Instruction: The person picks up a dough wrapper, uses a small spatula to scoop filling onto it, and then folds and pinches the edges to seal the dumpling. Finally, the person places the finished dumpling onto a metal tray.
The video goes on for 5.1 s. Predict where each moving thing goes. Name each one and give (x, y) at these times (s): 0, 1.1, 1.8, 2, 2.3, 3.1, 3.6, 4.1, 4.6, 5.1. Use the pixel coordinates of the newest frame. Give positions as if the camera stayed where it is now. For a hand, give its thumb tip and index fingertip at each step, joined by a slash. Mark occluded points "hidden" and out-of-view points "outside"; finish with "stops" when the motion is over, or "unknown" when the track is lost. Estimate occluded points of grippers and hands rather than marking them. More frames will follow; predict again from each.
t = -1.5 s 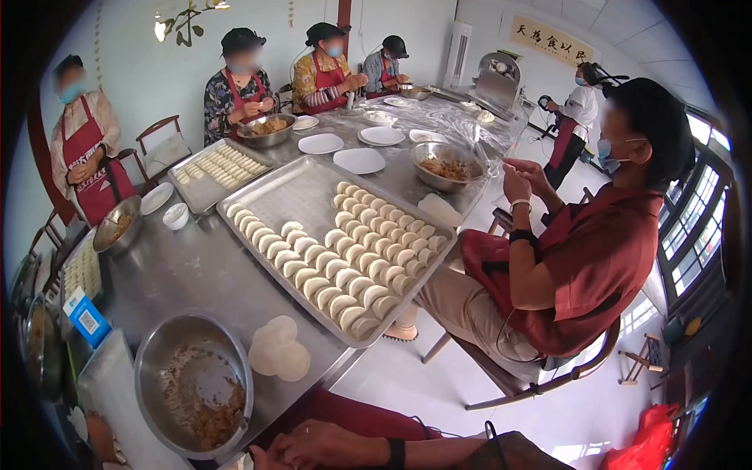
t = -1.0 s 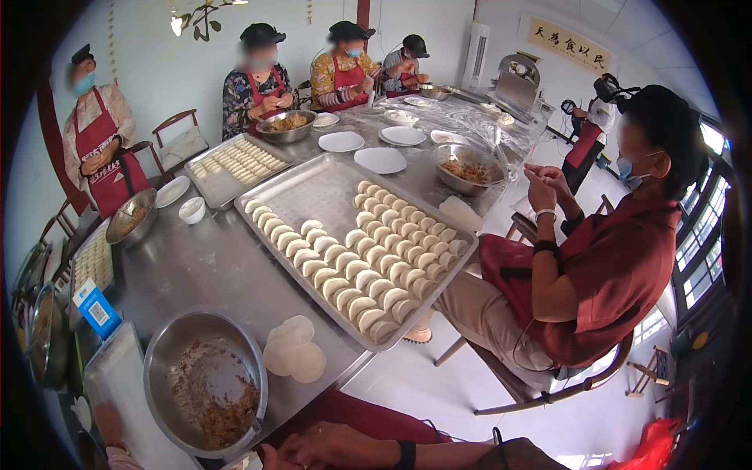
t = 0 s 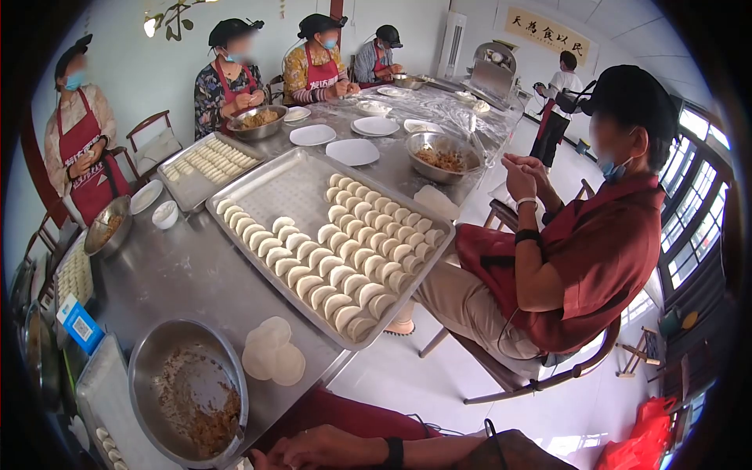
folded white dumpling: hidden (288, 429) (316, 254) (323, 222) (322, 218) (319, 228) stops
right hand: (297, 462)/(289, 459) (294, 423)/(284, 421) (301, 245)/(297, 245) (312, 216)/(309, 218) (313, 215)/(313, 216) (313, 229)/(309, 228) (310, 231)/(306, 226) (282, 375)/(284, 372) (285, 439)/(288, 436) (288, 441)/(290, 437)

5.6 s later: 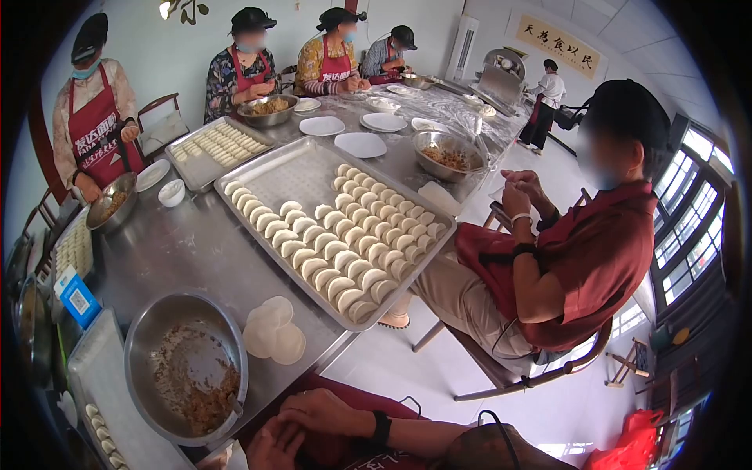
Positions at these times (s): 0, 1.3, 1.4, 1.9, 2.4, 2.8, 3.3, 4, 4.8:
round dough wrapper: hidden (266, 340) (266, 340) (258, 333) (274, 392) (273, 418) (275, 416) (271, 415) (267, 423)
round dough wrapper: hidden hidden hidden (259, 334) (272, 394) (271, 420) (271, 419) (271, 412) (282, 433)
left hand: (257, 434)/(274, 422) (264, 430)/(277, 417) (264, 431)/(278, 418) (263, 428)/(279, 416) (246, 410)/(275, 395) (265, 425)/(270, 403) (283, 428)/(268, 404) (272, 432)/(271, 406) (257, 431)/(263, 411)
right hand: (285, 414)/(285, 413) (256, 323)/(260, 312) (256, 320)/(261, 313) (252, 319)/(255, 315) (280, 367)/(276, 372) (282, 407)/(272, 393) (277, 430)/(276, 418) (282, 426)/(279, 419) (287, 422)/(277, 416)

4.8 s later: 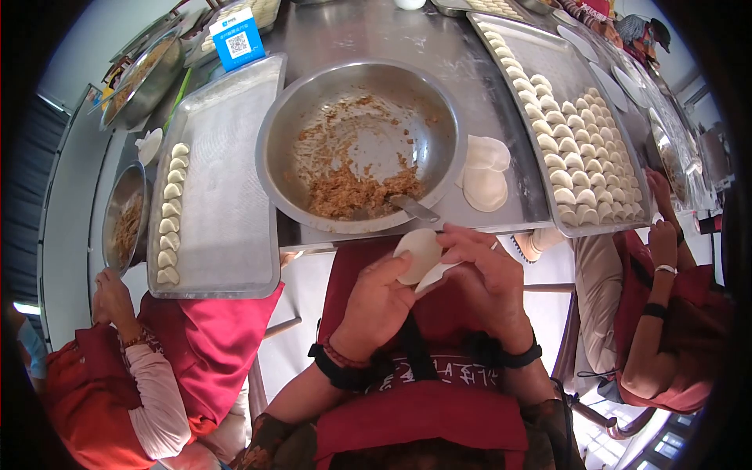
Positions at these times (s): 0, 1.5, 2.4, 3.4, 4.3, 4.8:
round dough wrapper: (417, 254) (357, 266) (332, 256) (323, 263) (356, 263) (356, 258)
round dough wrapper: (436, 276) (470, 204) stops
small metal spatula: (416, 209) (414, 160) (391, 198) (355, 278) (417, 187) (401, 200)
left hand: (406, 256)/(426, 238) (337, 254)/(360, 239) (296, 239)/(331, 219) (283, 250)/(324, 234) (314, 240)/(357, 227) (316, 236)/(357, 221)
right hand: (448, 268)/(449, 254) (433, 161)/(430, 153) (413, 190)/(405, 186) (399, 320)/(393, 315) (449, 184)/(442, 177) (444, 186)/(436, 184)

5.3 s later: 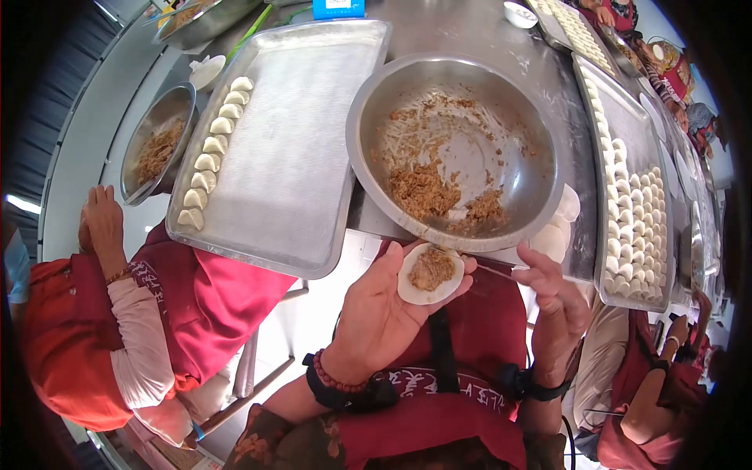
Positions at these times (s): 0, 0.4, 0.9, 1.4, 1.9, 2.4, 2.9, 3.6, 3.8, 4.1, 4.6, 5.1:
round dough wrapper: (430, 273) (423, 274) (420, 277) (423, 279) (437, 287) (453, 304) (453, 305) (451, 298) (458, 305) (455, 310) (449, 309) (462, 301)
small metal spatula: (491, 269) (459, 317) (453, 322) (509, 235) (511, 236) stops
left hand: (395, 243)/(444, 235) (385, 246)/(438, 244) (378, 246)/(432, 247) (383, 249)/(433, 252) (397, 253)/(451, 261) (417, 262)/(471, 275) (410, 266)/(464, 272) (409, 264)/(456, 267) (434, 282)/(469, 277) (475, 327)/(473, 284) (469, 318)/(476, 285) (454, 313)/(471, 279)
right hand: (534, 298)/(529, 285) (479, 365)/(484, 355) (476, 369)/(478, 359) (530, 260)/(531, 250) (527, 252)/(532, 238) (477, 325)/(484, 314) (470, 327)/(478, 317) (466, 323)/(475, 313) (468, 321)/(473, 313) (471, 318)/(475, 308) (469, 307)/(471, 284) (477, 313)/(468, 280)

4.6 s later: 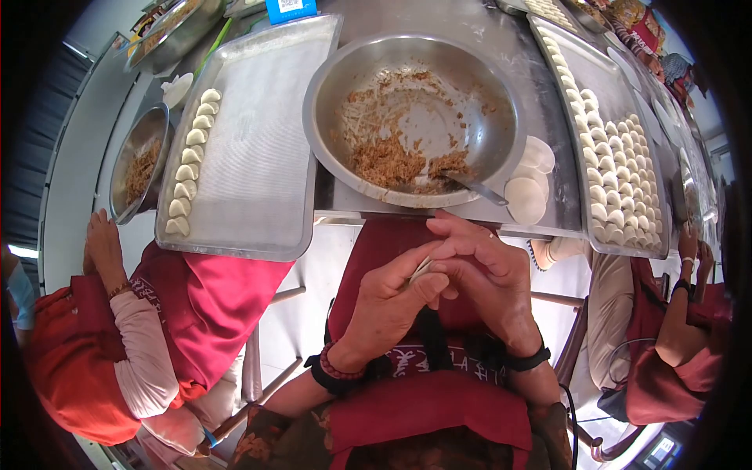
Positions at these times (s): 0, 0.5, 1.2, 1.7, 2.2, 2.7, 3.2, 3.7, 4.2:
round dough wrapper: (422, 269) (430, 257) (434, 258) (431, 258) (416, 250) (419, 244) (430, 247) (421, 246) (409, 249)
small metal spatula: (478, 189) (478, 189) (478, 189) (478, 189) (486, 189) (489, 198) (471, 183) (482, 219) (495, 273)
left hand: (442, 275)/(447, 242) (422, 270)/(435, 232) (439, 270)/(445, 231) (439, 275)/(436, 230) (417, 256)/(414, 222) (418, 252)/(421, 239) (437, 261)/(436, 221) (427, 261)/(423, 221) (421, 262)/(415, 220)
right hand: (442, 265)/(439, 240) (448, 267)/(435, 236) (463, 254)/(458, 249) (464, 255)/(468, 228) (493, 213)/(505, 185) (476, 202)/(485, 185) (469, 183)/(476, 178) (500, 189)/(499, 183) (542, 337)/(549, 291)

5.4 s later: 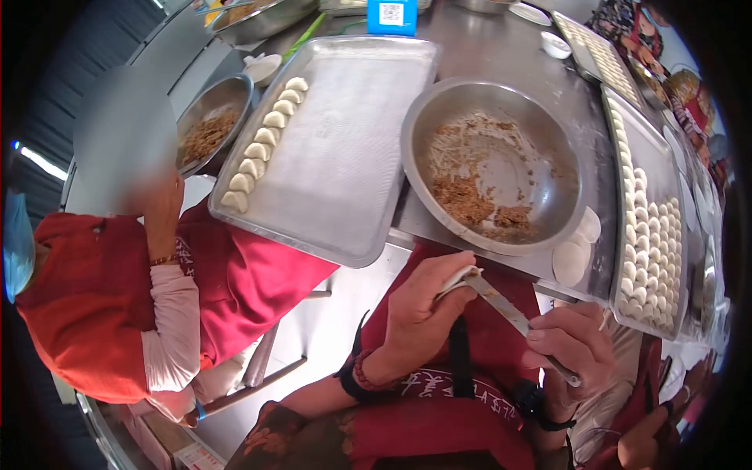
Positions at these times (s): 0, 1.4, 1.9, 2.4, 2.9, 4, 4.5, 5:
small metal spatula: (513, 316) (513, 249) (498, 228) (522, 250) (552, 280) (530, 307) (558, 259) (537, 244)
right hand: (508, 360)/(533, 334) (517, 256)/(525, 244) (529, 232)/(529, 227) (555, 237)/(555, 233) (576, 299)/(580, 289) (539, 347)/(549, 325) (562, 284)/(570, 278) (551, 261)/(560, 245)

